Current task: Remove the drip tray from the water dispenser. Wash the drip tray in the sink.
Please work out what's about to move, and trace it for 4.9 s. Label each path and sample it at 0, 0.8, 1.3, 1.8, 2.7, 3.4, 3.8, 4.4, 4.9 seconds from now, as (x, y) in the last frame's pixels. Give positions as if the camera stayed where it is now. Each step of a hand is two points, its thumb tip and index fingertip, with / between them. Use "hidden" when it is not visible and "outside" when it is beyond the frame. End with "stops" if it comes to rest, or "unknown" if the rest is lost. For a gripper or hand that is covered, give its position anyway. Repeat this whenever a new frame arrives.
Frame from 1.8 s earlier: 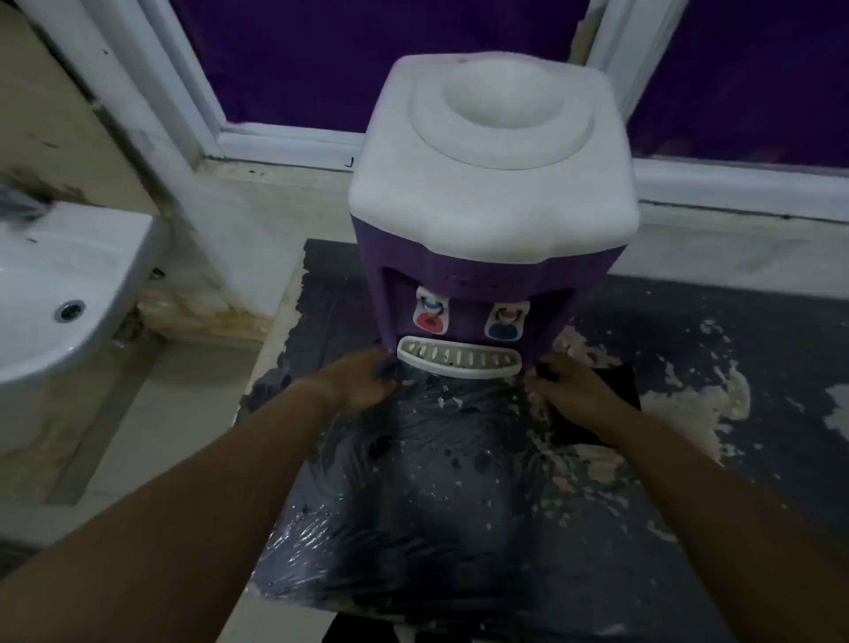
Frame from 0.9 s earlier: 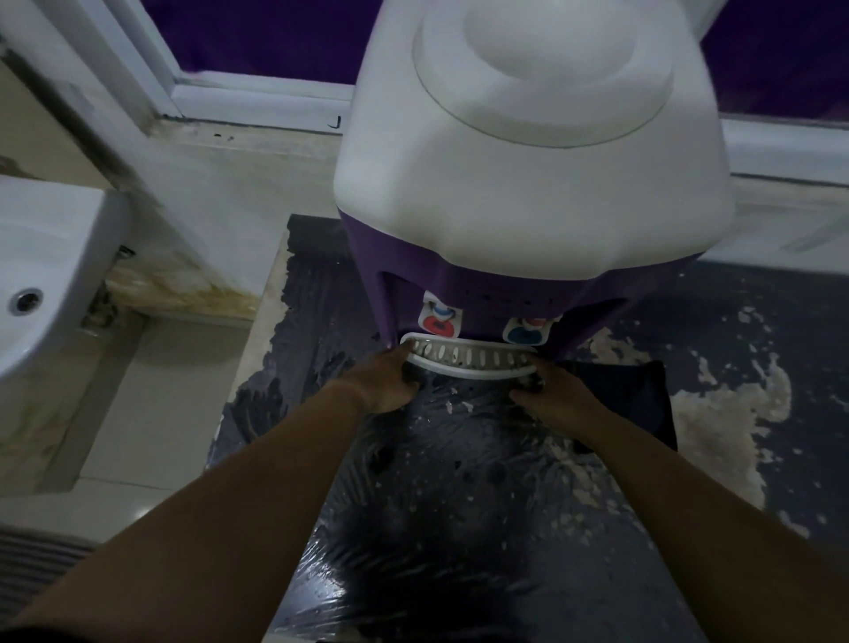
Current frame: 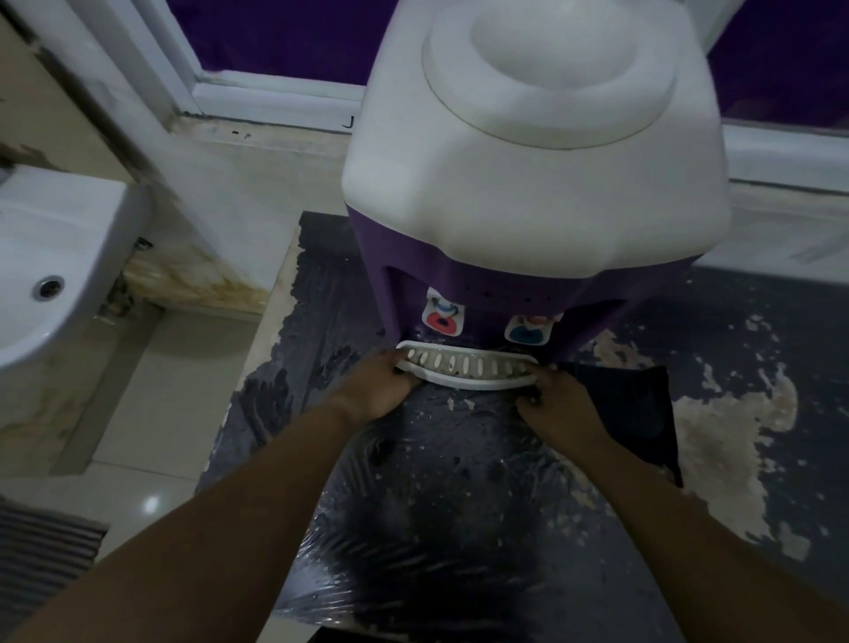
white slotted drip tray: (467, 366) (429, 383) (206, 366) outside outside outside outside outside outside
left hand: (423, 373)/(421, 361) (331, 418)/(341, 371) (95, 418)/(44, 360) outside outside outside outside outside outside
right hand: (525, 400)/(518, 367) (504, 403)/(513, 368) (332, 390)/(334, 346) outside outside outside outside/(11, 242) outside/(17, 249) outside/(25, 253)

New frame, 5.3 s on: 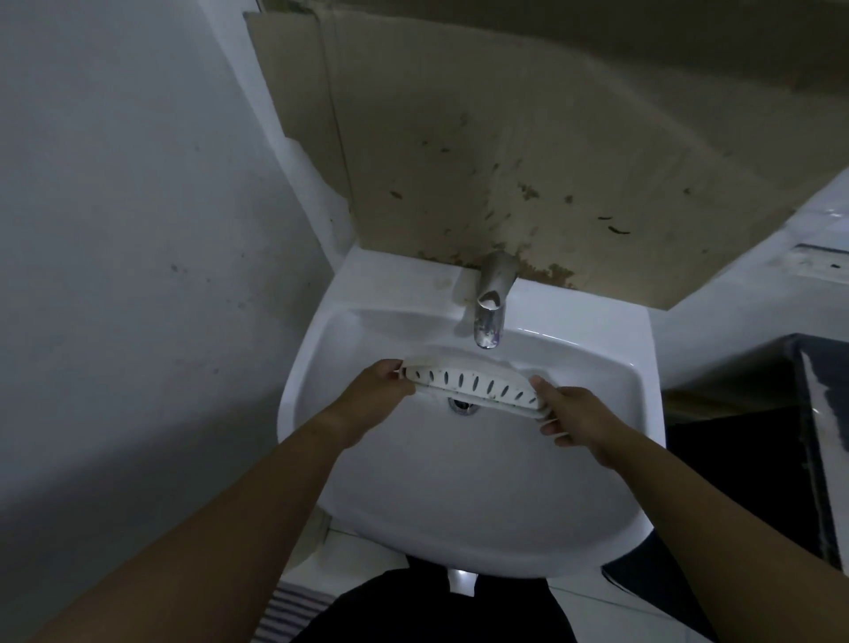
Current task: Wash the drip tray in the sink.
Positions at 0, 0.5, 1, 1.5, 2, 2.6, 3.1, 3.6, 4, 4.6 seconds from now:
white slotted drip tray: (471, 383) (477, 380) (482, 382) (505, 365) (518, 380) (526, 380) (533, 375) (541, 382) (522, 372) (507, 377)
left hand: (413, 383)/(416, 368) (413, 380)/(417, 371) (435, 381)/(429, 355) (456, 354)/(443, 306) (492, 311)/(490, 286) (470, 315)/(456, 283) (473, 352)/(477, 358) (478, 358)/(483, 360) (465, 354)/(466, 352) (445, 356)/(451, 355)
right hand: (535, 375)/(533, 408) (539, 371)/(534, 421) (505, 421)/(526, 399) (535, 397)/(525, 353) (540, 416)/(538, 371) (544, 416)/(543, 369) (547, 409)/(542, 365) (502, 397)/(487, 354) (491, 391)/(461, 350) (478, 391)/(459, 355)

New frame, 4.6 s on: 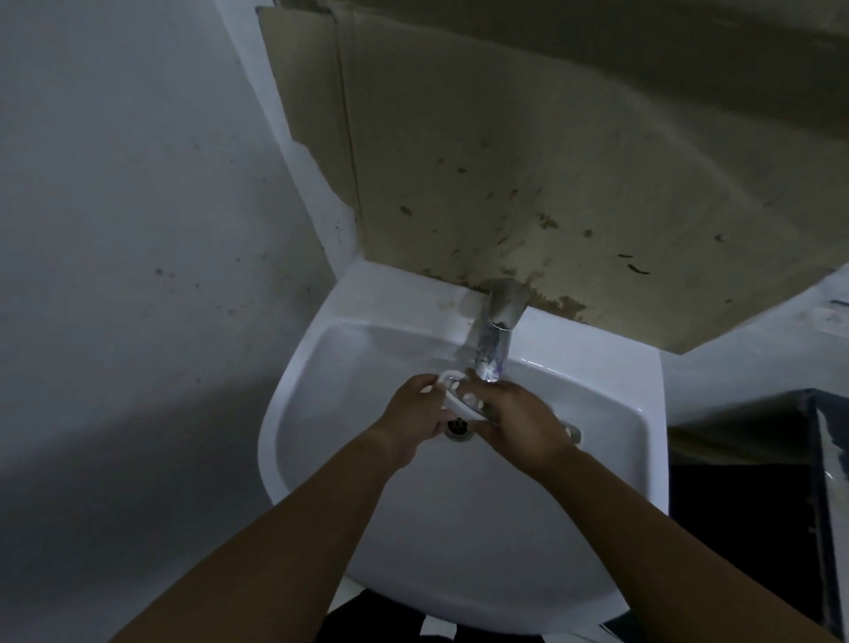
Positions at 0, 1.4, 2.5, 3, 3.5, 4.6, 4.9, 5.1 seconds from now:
white slotted drip tray: (505, 411) (473, 404) (476, 396) (469, 396) (459, 400) (450, 395) (448, 395) (444, 391)
left hand: (442, 382)/(449, 380) (441, 413)/(460, 385) (449, 400)/(481, 376) (441, 400)/(455, 383) (426, 413)/(439, 393) (434, 410)/(446, 383) (422, 420)/(442, 401) (425, 412)/(443, 394)
right hand: (474, 423)/(457, 383) (472, 431)/(467, 398) (481, 424)/(488, 391) (481, 422)/(464, 383) (478, 437)/(477, 394) (477, 425)/(469, 398) (471, 432)/(481, 392) (481, 424)/(476, 390)

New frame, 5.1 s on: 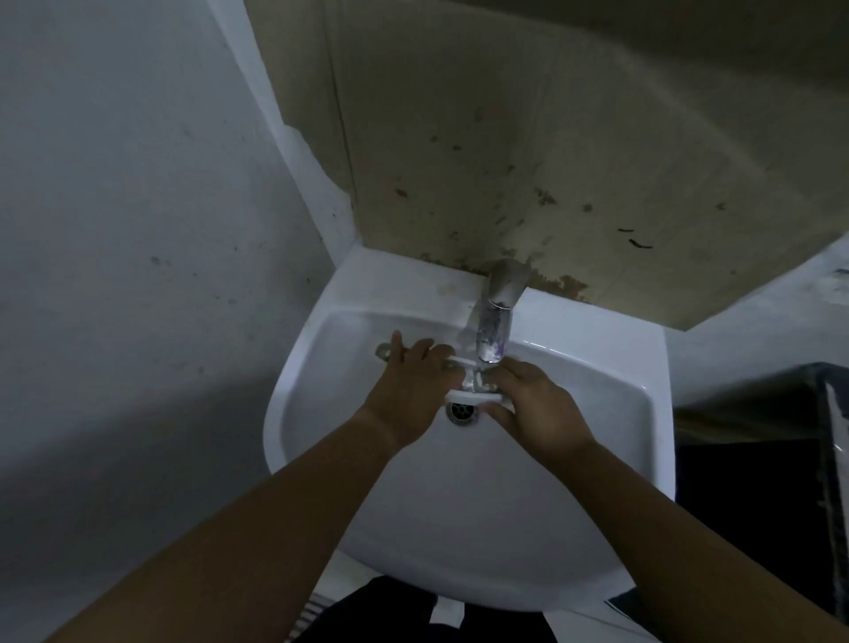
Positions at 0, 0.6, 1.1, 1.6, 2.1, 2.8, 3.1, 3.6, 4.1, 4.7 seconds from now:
white slotted drip tray: (447, 375) (438, 370) (434, 374) (423, 381) (418, 391) (427, 371) (432, 362) (439, 364) (442, 378) (454, 374)
left hand: (428, 397)/(446, 379) (400, 400)/(437, 383) (409, 387)/(457, 356) (418, 397)/(445, 359) (440, 401)/(419, 386) (432, 397)/(444, 352) (430, 398)/(447, 362) (432, 385)/(462, 381) (431, 395)/(471, 377) (457, 400)/(473, 378)
right hand: (484, 406)/(479, 373) (484, 399)/(482, 370) (480, 412)/(500, 385) (483, 388)/(483, 367) (475, 386)/(473, 389) (479, 406)/(487, 392) (486, 394)/(479, 369) (484, 404)/(470, 386) (486, 413)/(475, 379) (495, 413)/(488, 387)

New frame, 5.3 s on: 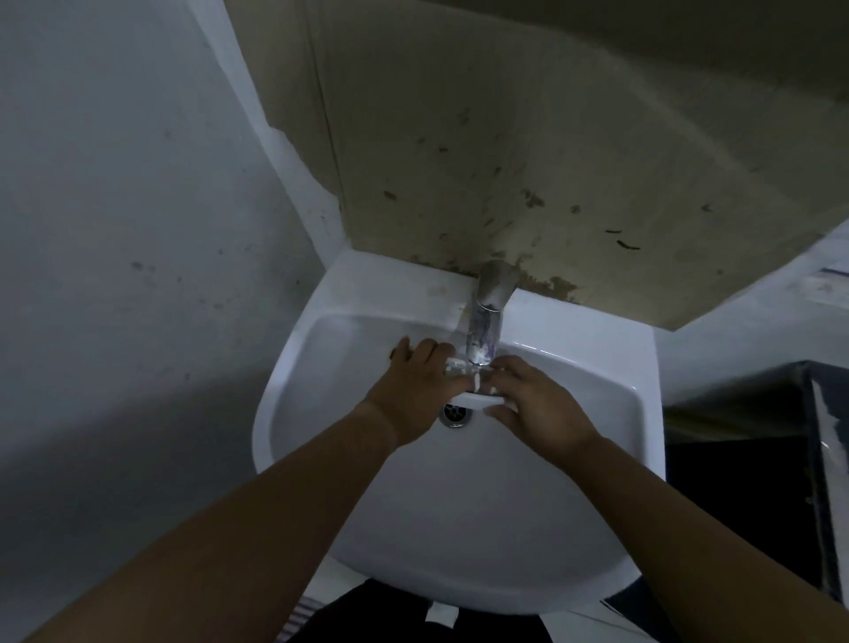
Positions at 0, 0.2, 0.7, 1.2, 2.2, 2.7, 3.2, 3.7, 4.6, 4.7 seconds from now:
white slotted drip tray: (455, 377) (454, 370) (451, 383) (476, 388) (497, 394) (529, 396) (525, 398) (464, 392) (418, 370) (417, 372)
left hand: (425, 395)/(466, 380) (422, 377)/(457, 374) (420, 393)/(438, 365) (434, 398)/(460, 384) (458, 390)/(463, 366) (450, 396)/(464, 369) (468, 378)/(471, 363) (437, 367)/(418, 375) (359, 366)/(362, 349) (360, 372)/(362, 348)
right hand: (488, 414)/(479, 390) (480, 405)/(475, 386) (475, 417)/(462, 385) (493, 426)/(479, 380) (498, 436)/(491, 394) (524, 422)/(488, 387) (505, 409)/(502, 378) (458, 401)/(443, 363) (484, 370)/(478, 374) (483, 374)/(476, 380)

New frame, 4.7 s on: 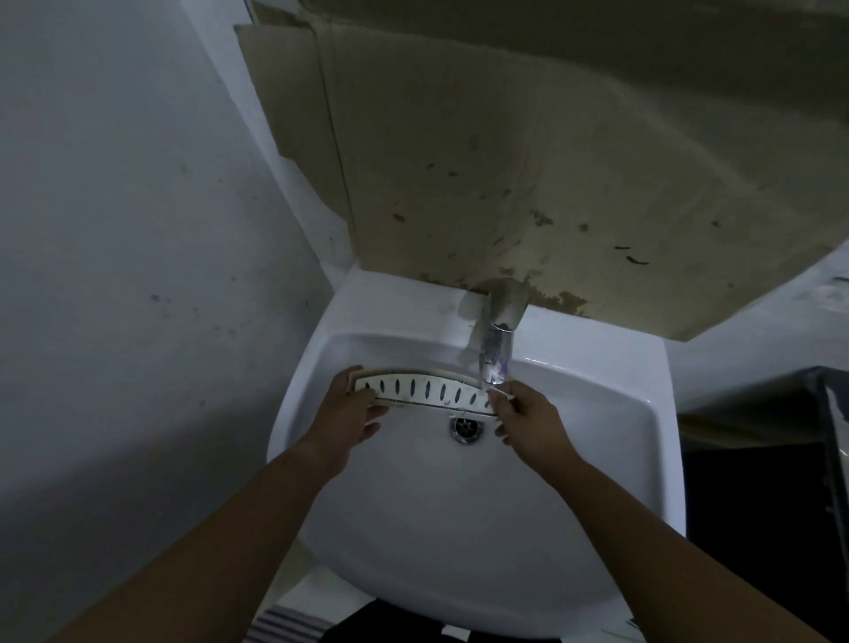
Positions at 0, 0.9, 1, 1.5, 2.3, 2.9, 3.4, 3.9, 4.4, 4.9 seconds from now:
white slotted drip tray: (428, 391) (535, 411) (525, 406) (473, 388) (494, 401) (474, 381) (440, 387) (446, 389) stops
left hand: (371, 392)/(373, 368) (468, 401)/(485, 392) (461, 395)/(480, 387) (404, 383)/(420, 379) (430, 384)/(448, 394) (413, 360)/(424, 362) (382, 363)/(390, 367) (385, 358)/(392, 371) (373, 402)/(381, 386) (390, 398)/(382, 392)
right hand: (495, 391)/(488, 397) (500, 446)/(476, 402) (495, 442)/(469, 397) (528, 439)/(518, 388) (464, 443)/(468, 381) (524, 408)/(515, 367) (489, 392)/(487, 380) (511, 373)/(505, 399) (501, 415)/(512, 399) (495, 420)/(500, 382)

